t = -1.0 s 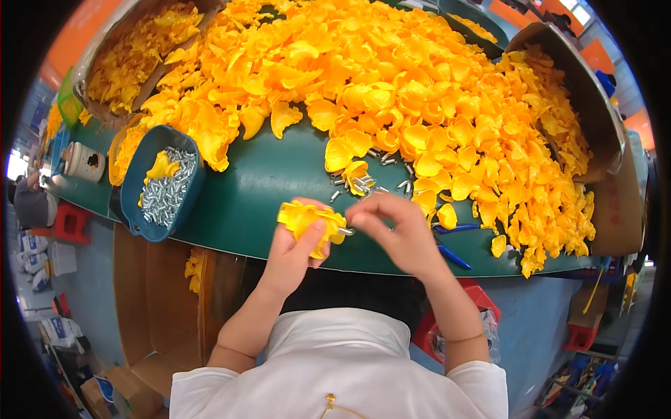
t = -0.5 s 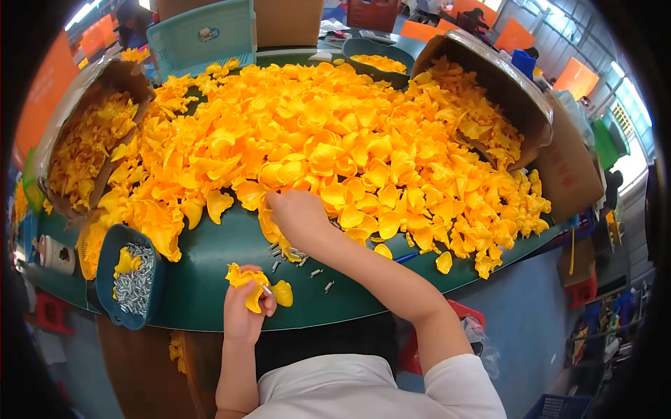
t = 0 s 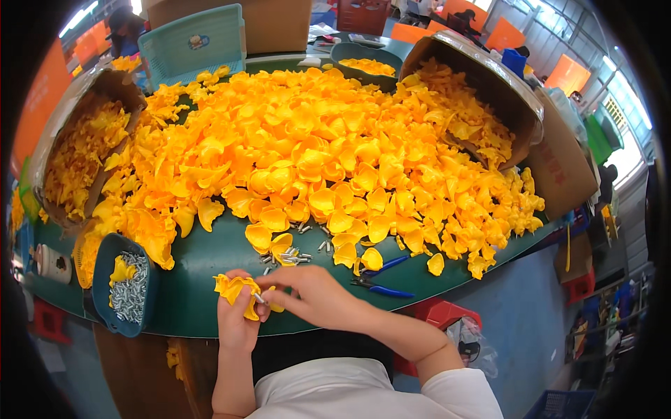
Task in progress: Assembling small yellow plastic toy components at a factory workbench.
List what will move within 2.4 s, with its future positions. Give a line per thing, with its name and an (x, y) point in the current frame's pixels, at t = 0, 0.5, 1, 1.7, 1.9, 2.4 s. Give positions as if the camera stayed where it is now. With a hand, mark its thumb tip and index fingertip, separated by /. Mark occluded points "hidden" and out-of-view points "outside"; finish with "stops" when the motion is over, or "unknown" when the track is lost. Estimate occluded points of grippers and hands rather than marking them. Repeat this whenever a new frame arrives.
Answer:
yellow plastic toy assembly with metal spring: (240, 293) (249, 301) (251, 305) (258, 293) (254, 289) (269, 288)
left hand: (245, 286)/(245, 278) (259, 296)/(246, 286) (266, 303)/(251, 296) (262, 302)/(260, 271) (246, 292)/(246, 267) (270, 301)/(265, 270)
right hand: (269, 292)/(266, 280) (279, 314)/(277, 308) (280, 313)/(279, 306) (290, 234)/(285, 222) (297, 223)/(284, 215) (285, 274)/(279, 265)

